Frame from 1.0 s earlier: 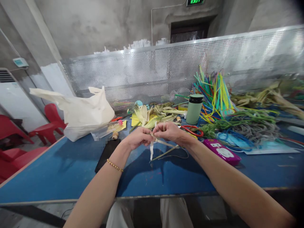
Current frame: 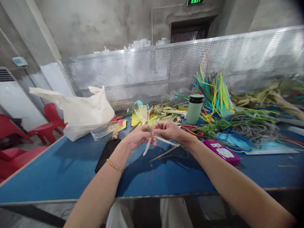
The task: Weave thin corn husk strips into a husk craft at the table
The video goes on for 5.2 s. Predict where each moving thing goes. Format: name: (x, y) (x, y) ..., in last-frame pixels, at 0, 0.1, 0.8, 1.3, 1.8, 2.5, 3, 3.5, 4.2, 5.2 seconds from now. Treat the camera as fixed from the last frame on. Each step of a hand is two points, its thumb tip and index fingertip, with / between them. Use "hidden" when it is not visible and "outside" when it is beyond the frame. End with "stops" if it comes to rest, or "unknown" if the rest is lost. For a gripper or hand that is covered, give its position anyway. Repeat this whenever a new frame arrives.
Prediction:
left hand: (156, 137)/(154, 133) (156, 136)/(154, 131) (156, 134)/(153, 129) (156, 135)/(153, 130) (156, 135)/(154, 130) (156, 133)/(153, 129) (155, 133)/(154, 130) (151, 129)/(150, 126) stops
right hand: (153, 131)/(153, 133) (153, 131)/(154, 133) (155, 132)/(155, 132) (155, 132)/(156, 132) (155, 132)/(156, 133) (155, 130)/(157, 132) (154, 131)/(157, 131) (160, 121)/(158, 122) (156, 125)/(157, 127) (156, 129)/(158, 131)

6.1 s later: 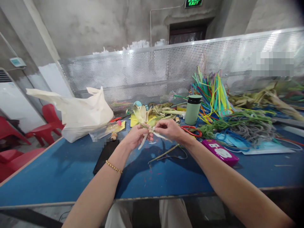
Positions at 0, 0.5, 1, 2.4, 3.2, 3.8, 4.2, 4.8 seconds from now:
woven corn husk strip piece: (150, 129) (150, 131) (151, 132) (154, 133) (152, 129) (152, 130) (152, 130) (150, 131)
left hand: (151, 132)/(150, 128) (154, 134)/(153, 131) (156, 137)/(154, 132) (158, 146)/(157, 145) (156, 128)/(154, 130) (156, 130)/(154, 134) (156, 131)/(154, 135) (157, 134)/(154, 138)
right hand: (155, 130)/(157, 133) (152, 130)/(155, 131) (151, 133)/(154, 135) (150, 121)/(150, 118) (154, 126)/(157, 132) (152, 124)/(156, 129) (153, 124)/(158, 129) (152, 130)/(153, 132)

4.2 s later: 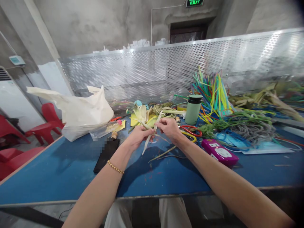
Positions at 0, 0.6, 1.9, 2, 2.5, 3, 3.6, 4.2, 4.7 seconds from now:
woven corn husk strip piece: (153, 129) (151, 130) (150, 126) (150, 126) (148, 127) (149, 124) (150, 126) stops
left hand: (157, 131)/(155, 134) (158, 134)/(155, 137) (152, 124)/(149, 127) (154, 126)/(150, 128) (151, 124)/(147, 125) (153, 124)/(149, 128) (158, 132)/(151, 135) (155, 126)/(151, 129) (153, 125)/(149, 129)
right hand: (154, 123)/(159, 129) (153, 129)/(154, 131) (151, 129)/(154, 135) (151, 129)/(155, 135) (152, 130)/(153, 135) (154, 122)/(154, 125) (153, 128)/(154, 131) (154, 125)/(155, 129) (157, 127)/(154, 129)

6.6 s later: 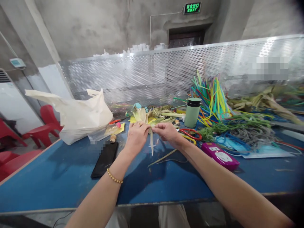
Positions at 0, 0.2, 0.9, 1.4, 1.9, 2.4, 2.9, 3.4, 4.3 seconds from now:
left hand: (150, 129)/(152, 129) (150, 128)/(151, 131) (149, 130)/(148, 134) (149, 130)/(147, 134) (146, 130)/(147, 129) (153, 130)/(149, 137) (156, 132)/(150, 137) (157, 135)/(150, 139) (160, 140)/(156, 143)

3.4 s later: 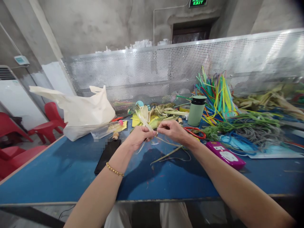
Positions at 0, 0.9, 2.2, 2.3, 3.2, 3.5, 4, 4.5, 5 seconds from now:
left hand: (160, 133)/(153, 137) (163, 138)/(159, 141) (156, 126)/(153, 131) (156, 126)/(153, 131) (156, 130)/(152, 134) (155, 129)/(153, 134) (156, 125)/(155, 130) (157, 128)/(155, 131) (155, 125)/(156, 130)
right hand: (158, 130)/(160, 134) (154, 130)/(157, 134) (156, 126)/(160, 135) (154, 128)/(157, 136) (156, 130)/(157, 133) (156, 131)/(159, 135) (152, 125)/(157, 131) (154, 125)/(158, 130) (157, 122)/(161, 127)

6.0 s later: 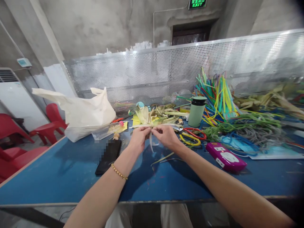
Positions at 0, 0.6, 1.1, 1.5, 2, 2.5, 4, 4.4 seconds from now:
woven corn husk strip piece: (152, 129) (152, 129) (151, 129) (152, 128) (154, 129) (157, 134) (156, 133) (155, 134)
left hand: (154, 129)/(152, 130) (156, 129)/(154, 131) (153, 127)/(152, 130) (153, 127)/(151, 133) (157, 130)/(154, 136) (160, 137)/(155, 142) (160, 134)/(159, 137) (157, 134)/(156, 137)
right hand: (152, 131)/(153, 136) (152, 132)/(155, 137) (149, 133)/(156, 138) (157, 123)/(158, 131) (155, 127)/(158, 132) (156, 127)/(158, 121) (155, 127)/(158, 131) (155, 130)/(158, 134)

